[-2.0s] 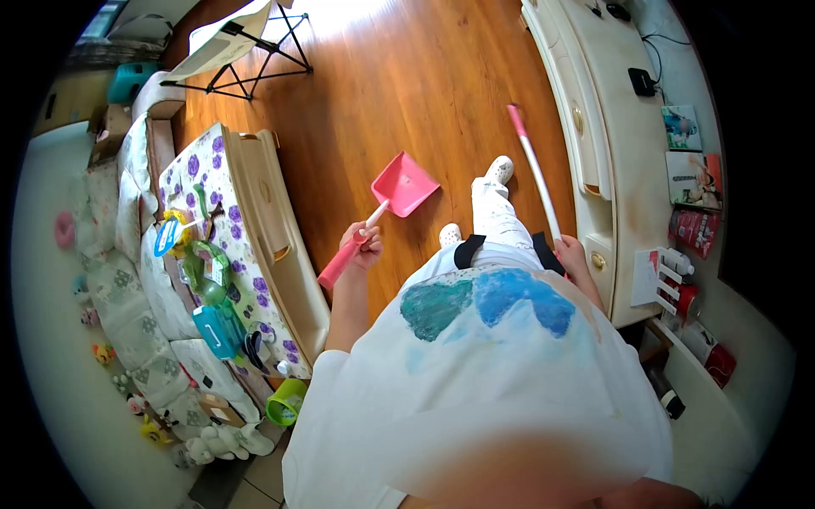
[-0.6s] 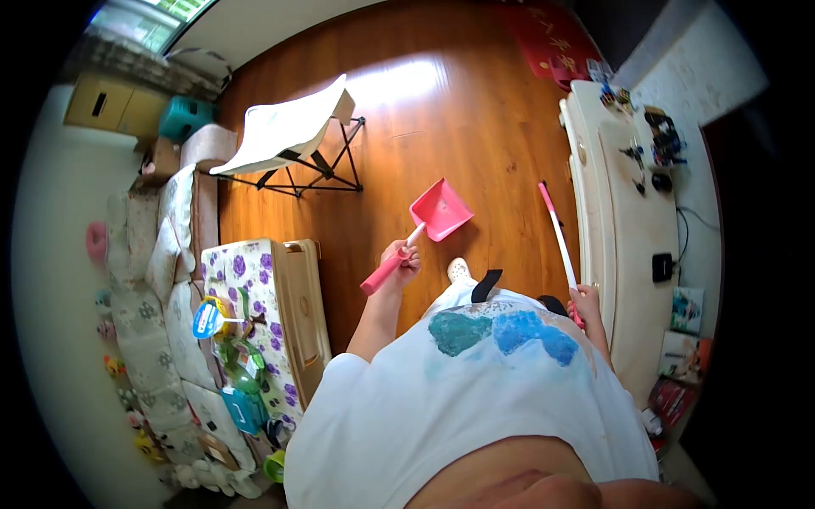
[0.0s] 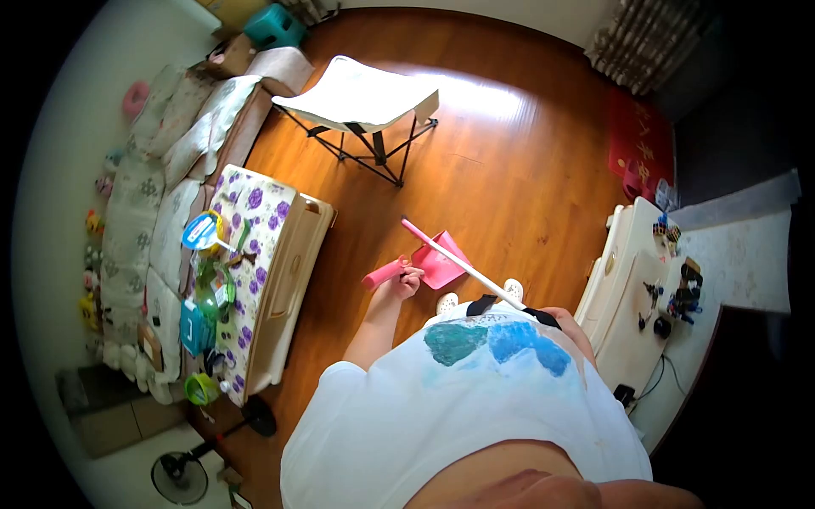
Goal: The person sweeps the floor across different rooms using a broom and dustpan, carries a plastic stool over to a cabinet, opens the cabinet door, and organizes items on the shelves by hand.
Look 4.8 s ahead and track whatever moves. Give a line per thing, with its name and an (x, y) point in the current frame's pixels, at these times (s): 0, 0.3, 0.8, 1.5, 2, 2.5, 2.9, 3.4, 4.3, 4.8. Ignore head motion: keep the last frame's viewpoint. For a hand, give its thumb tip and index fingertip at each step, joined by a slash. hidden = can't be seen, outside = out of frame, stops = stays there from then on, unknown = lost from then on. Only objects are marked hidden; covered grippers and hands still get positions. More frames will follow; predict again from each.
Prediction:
pink long-handled dustpan: (439, 261) (442, 262) (423, 307) (418, 331) (477, 207) (502, 89) (480, 29) (478, 16) outside outside
pink and white broom: (461, 263) (507, 231) (525, 239) (549, 257) (561, 190) (560, 150) (549, 106) (543, 58) (498, 14) outside
left hand: (401, 255)/(400, 267) (397, 293)/(403, 300) (387, 360)/(395, 362) (393, 358)/(399, 361) (444, 239)/(449, 244) (477, 129)/(484, 131) (455, 48)/(455, 51) (459, 25)/(462, 25) outside/(415, 0) outside
right hand: (538, 315)/(533, 315) (561, 273)/(556, 272) (551, 279)/(549, 278) (575, 299)/(572, 300) (586, 234)/(582, 231) (586, 193)/(584, 189) (572, 135)/(569, 134) (567, 78)/(566, 79) (521, 20)/(521, 21) outside

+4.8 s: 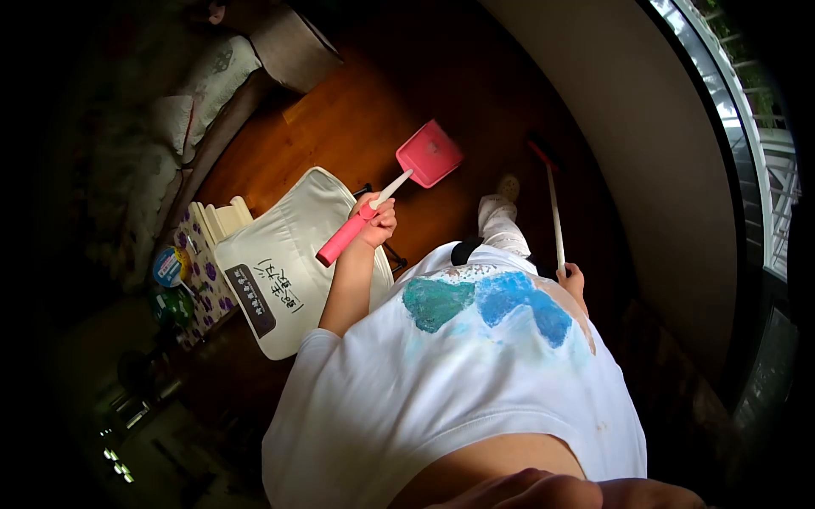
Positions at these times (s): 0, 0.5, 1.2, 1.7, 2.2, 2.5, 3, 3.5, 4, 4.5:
pink long-handled dustpan: (429, 155) (401, 68) (355, 18) (349, 10) (348, 6) (343, 10) (309, 30) (270, 91) (260, 109) (267, 93)
pink and white broom: (555, 206) (537, 84) outside outside outside outside outside (327, 6) (292, 71) (252, 66)
left hand: (377, 193)/(385, 201) (341, 107)/(366, 111) (314, 27)/(321, 29) (316, 30)/(318, 29) (325, 24)/(332, 24) (328, 31)/(335, 30) (306, 56)/(313, 51) (273, 112)/(273, 109) (276, 118)/(278, 116) (284, 94)/(283, 91)
right hand: (560, 271)/(565, 263) (572, 135)/(570, 130) (461, 11)/(461, 14) outside outside outside outside outside (314, 26)/(319, 30) (256, 33)/(264, 31)

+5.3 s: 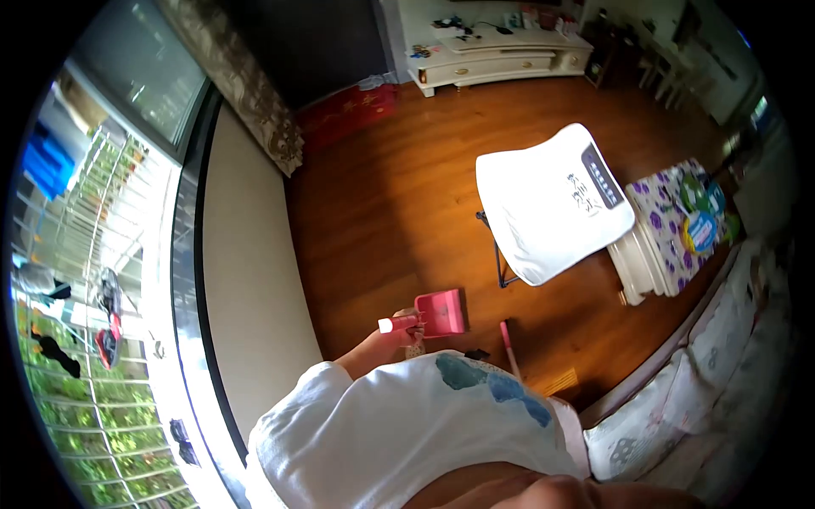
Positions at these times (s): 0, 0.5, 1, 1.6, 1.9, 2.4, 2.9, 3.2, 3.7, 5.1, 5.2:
pink long-handled dustpan: (439, 314) (369, 285) (363, 250) (345, 150) (348, 116) (397, 83) (439, 57) (461, 42) (497, 38) (591, 44) (597, 47)
pink and white broom: (512, 358) (439, 304) (434, 219) (431, 143) (429, 119) (462, 106) (499, 92) (513, 85) (531, 85) (609, 100) (616, 95)
left hand: (418, 311)/(418, 315) (343, 298)/(344, 301) (313, 254)/(313, 263) (305, 163)/(306, 167) (319, 127)/(319, 130) (359, 82)/(358, 84) (409, 50)/(409, 53) (437, 37)/(438, 40) (472, 33)/(471, 34) (575, 33)/(575, 35) (581, 36)/(582, 38)
right hand: (535, 369)/(530, 379) (477, 328)/(481, 338) (445, 241)/(456, 252) (438, 155)/(438, 163) (433, 129)/(432, 136) (462, 113)/(461, 117) (497, 98)/(495, 101) (509, 91)/(508, 92) (529, 88)/(528, 88) (604, 99)/(601, 98) (612, 94)/(610, 94)

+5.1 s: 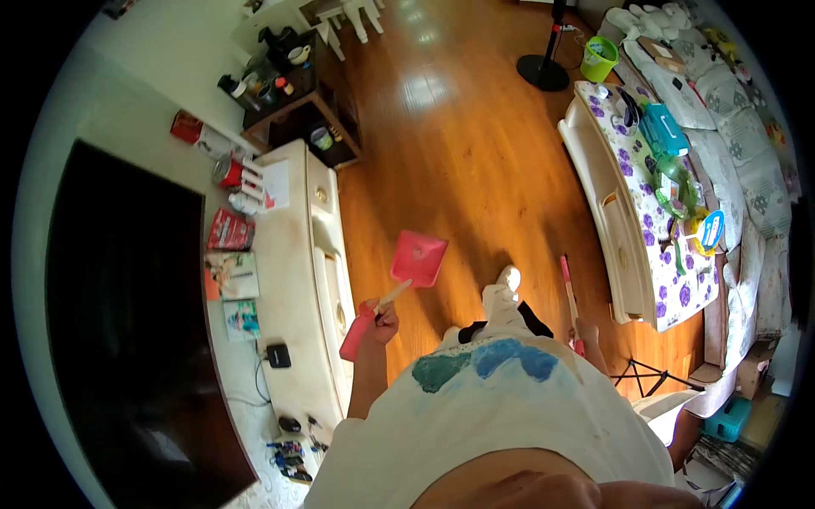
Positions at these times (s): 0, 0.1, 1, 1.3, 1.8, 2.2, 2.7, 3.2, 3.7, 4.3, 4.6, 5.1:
pink long-handled dustpan: (419, 260) (424, 235) (428, 79) (436, 46) (477, 16) outside outside (508, 2) (511, 2) stops
pink and white broom: (570, 296) (572, 279) (525, 104) (526, 80) (546, 47) (552, 59) (547, 41) (563, 36) (529, 25) (534, 15) (524, 20) (541, 16)
left hand: (374, 298)/(382, 303) (377, 273)/(390, 277) (388, 87)/(391, 93) (399, 51)/(401, 54) (438, 12)/(439, 13) outside outside outside stops
right hand: (576, 319)/(573, 325) (575, 296)/(575, 302) (541, 124)/(539, 129) (534, 95)/(532, 100) (549, 57)/(549, 61) (553, 73)/(552, 75) (547, 48)/(549, 53) (558, 41)/(563, 46) (542, 30)/(543, 35) (540, 24)/(542, 25) (538, 24)/(537, 28) (543, 24)/(544, 25)

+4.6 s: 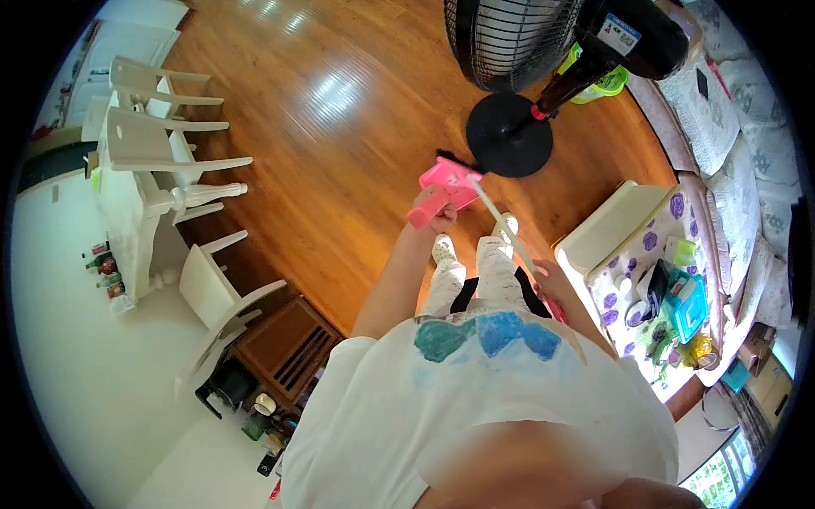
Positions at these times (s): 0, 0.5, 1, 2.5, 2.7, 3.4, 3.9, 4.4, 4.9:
pink long-handled dustpan: (450, 186) (464, 181) (462, 178) (491, 176) (494, 176) (478, 184) (460, 195) (427, 212) (384, 237)
pink and white broom: (499, 219) (522, 144) (508, 189) (579, 163) (573, 150) (571, 225) (486, 235) (533, 254) (446, 226)
left hand: (443, 186)/(438, 193) (440, 189)/(441, 197) (441, 189)/(443, 194) (435, 186)/(443, 195) (437, 188)/(443, 197) (438, 187)/(451, 192) (429, 200)/(429, 204) (385, 241)/(382, 248) (351, 266)/(352, 267)
right hand: (537, 275)/(534, 264) (536, 195)/(535, 182) (533, 254)/(532, 243) (582, 209)/(580, 199) (579, 194)/(578, 184) (577, 305)/(579, 293) (530, 315)/(526, 308) (547, 312)/(547, 302) (521, 283)/(521, 273)

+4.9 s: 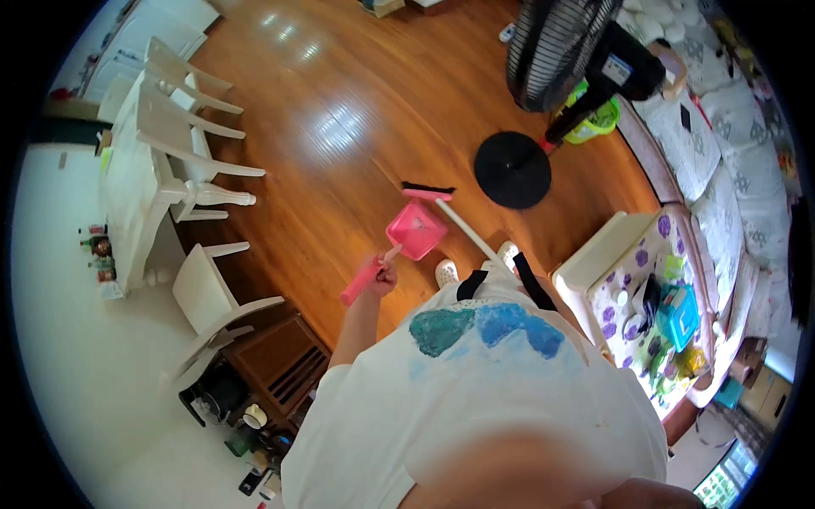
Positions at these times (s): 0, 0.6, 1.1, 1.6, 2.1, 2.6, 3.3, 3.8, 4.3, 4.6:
pink long-handled dustpan: (416, 230) (352, 227) (317, 184) (288, 138) (252, 101) (236, 79) (204, 84) (195, 92) (197, 62) (205, 35)
pink and white broom: (467, 230) (473, 189) (446, 122) (440, 104) (397, 68) (346, 18) (235, 44) (227, 62) (237, 26) outside
left hand: (381, 256)/(382, 258) (318, 256)/(321, 265) (270, 226)/(272, 231) (249, 157)/(250, 163) (227, 129)/(228, 131) (210, 105)/(210, 105) (190, 105)/(191, 102) (185, 112)/(186, 111) (184, 72)/(197, 69) (189, 48)/(189, 48)
right hand: (535, 282)/(534, 274) (509, 229)/(508, 224) (484, 154)/(482, 157) (474, 140)/(475, 142) (415, 89)/(419, 92) (364, 25)/(365, 25) (252, 27)/(254, 30) (241, 38)/(243, 41) (254, 11)/(256, 12) outside

